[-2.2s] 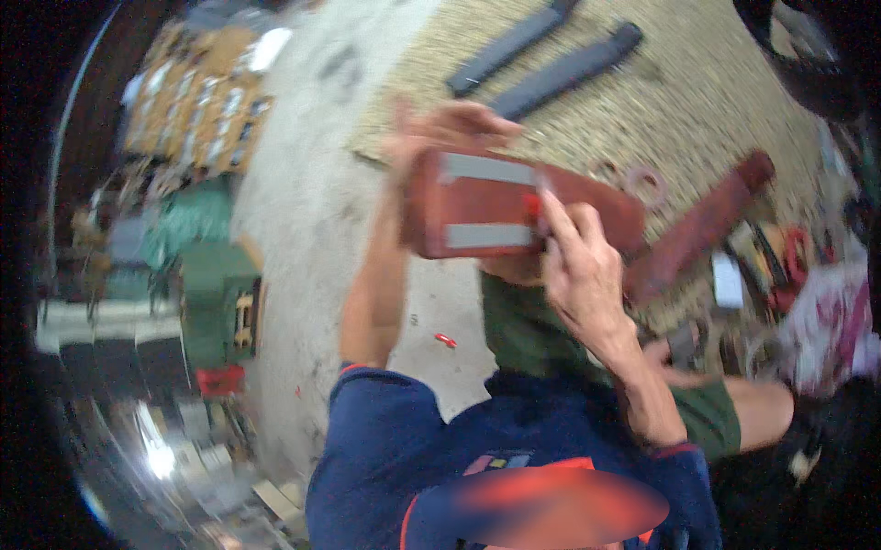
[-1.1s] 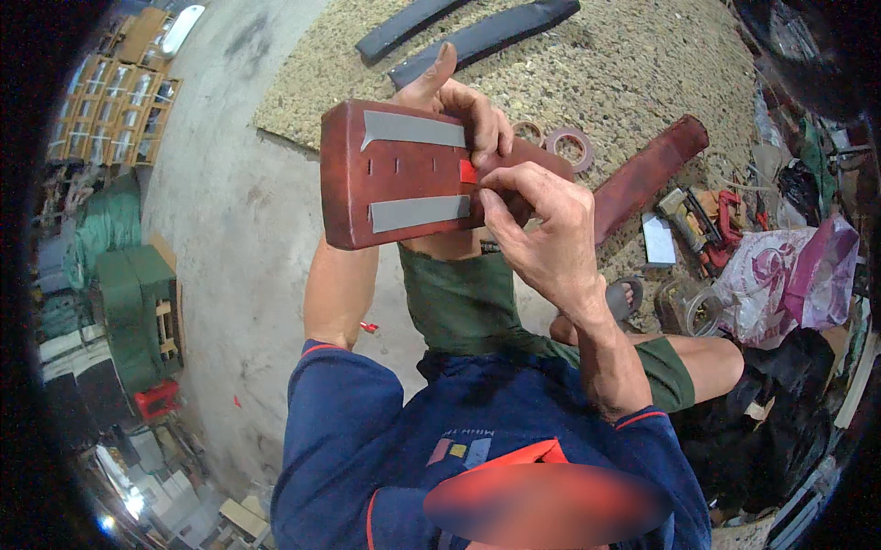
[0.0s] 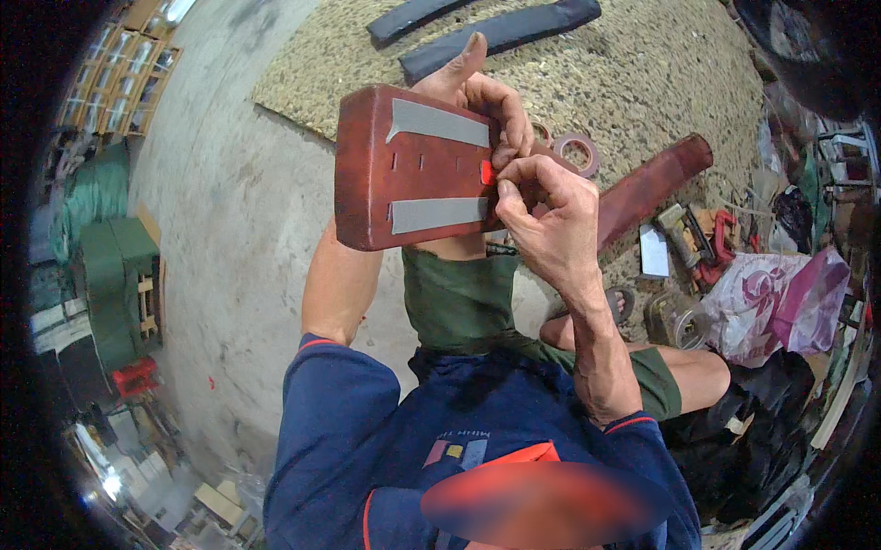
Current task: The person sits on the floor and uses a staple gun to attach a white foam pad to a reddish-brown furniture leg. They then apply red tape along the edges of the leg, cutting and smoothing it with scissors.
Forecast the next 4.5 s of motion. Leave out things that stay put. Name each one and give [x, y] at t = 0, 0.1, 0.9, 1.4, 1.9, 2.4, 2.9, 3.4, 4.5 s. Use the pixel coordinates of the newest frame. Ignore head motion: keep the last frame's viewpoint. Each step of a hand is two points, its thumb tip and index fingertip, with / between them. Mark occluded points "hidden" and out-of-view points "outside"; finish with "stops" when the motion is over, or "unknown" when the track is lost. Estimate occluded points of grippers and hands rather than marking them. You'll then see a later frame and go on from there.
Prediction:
reddish-brown furniture leg with grey tape strips: [452, 170] [453, 170] [453, 170] [454, 168] [454, 170] [457, 168] [457, 203] [466, 185] [466, 180]
small red tape backing piece: [486, 172] [487, 170] [486, 171] [487, 167] [487, 169] [488, 170] [480, 196] [463, 194] [479, 192]
left hand: [473, 33]/[514, 145] [472, 32]/[517, 141] [475, 34]/[517, 143] [477, 33]/[521, 139] [477, 34]/[516, 143] [465, 31]/[518, 134] [343, 62]/[342, 45] [444, 274]/[453, 217] [435, 270]/[460, 214]
right hand: [503, 180]/[504, 176] [500, 187]/[504, 178] [501, 182]/[503, 175] [493, 181]/[494, 170] [499, 180]/[501, 180] [492, 196]/[496, 184] [470, 253]/[468, 210] [460, 300]/[466, 212] [516, 182]/[527, 182]

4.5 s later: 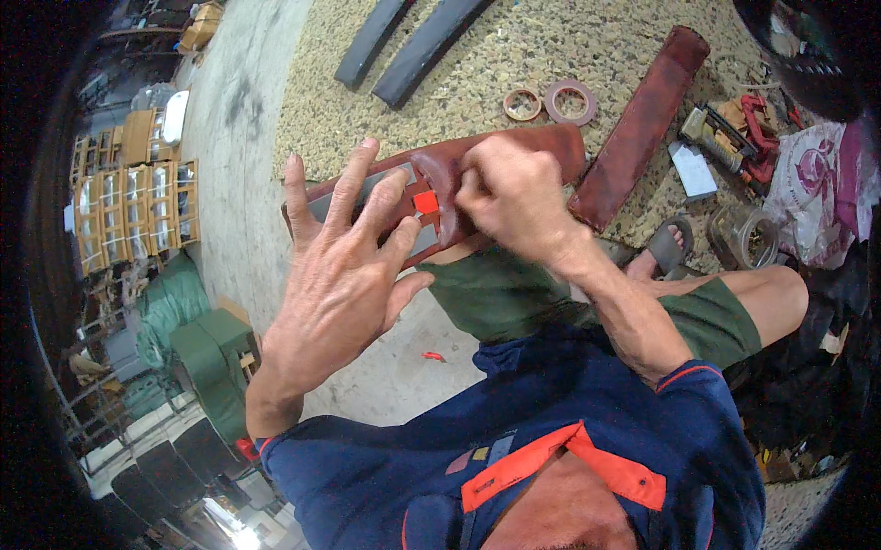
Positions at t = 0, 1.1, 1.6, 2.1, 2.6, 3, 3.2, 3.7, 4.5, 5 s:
reddish-brown furniture leg with grey tape strips: [440, 186] [453, 191] [453, 191] [446, 144] [707, 174] [707, 237] [726, 248] [752, 259] [739, 250] [739, 259]
white foam pad: [692, 170] [692, 170] [689, 166] [713, 161] [839, 390] [789, 360] [779, 340] [772, 318] [773, 302] [777, 305]
left hand: [415, 282]/[414, 229] [444, 358]/[430, 328] [523, 218]/[518, 209] [504, 161]/[465, 136] [596, 168]/[640, 143] [635, 182]/[677, 164] [670, 207]/[705, 166] [723, 332]/[772, 276] [715, 307]/[755, 253] [716, 305]/[754, 250]
right hand: [469, 172]/[480, 167] [508, 288]/[511, 285] [669, 187]/[707, 179] [688, 184]/[706, 182] unknown

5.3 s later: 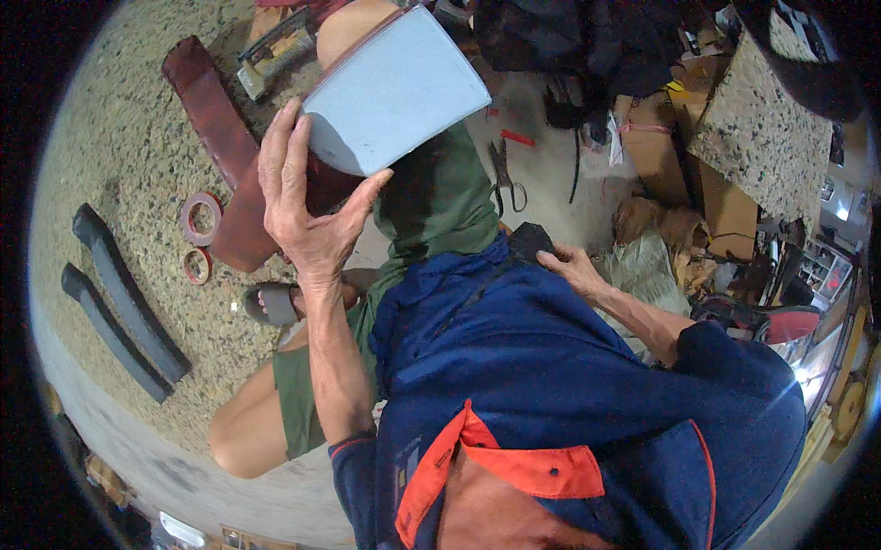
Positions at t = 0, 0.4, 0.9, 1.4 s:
reddish-brown furniture leg with grey tape strips: [303, 172] [312, 166] [321, 168] [336, 165]
right hand: [538, 256]/[538, 250] [538, 253]/[533, 238] [540, 269]/[544, 240] [530, 298]/[552, 256]

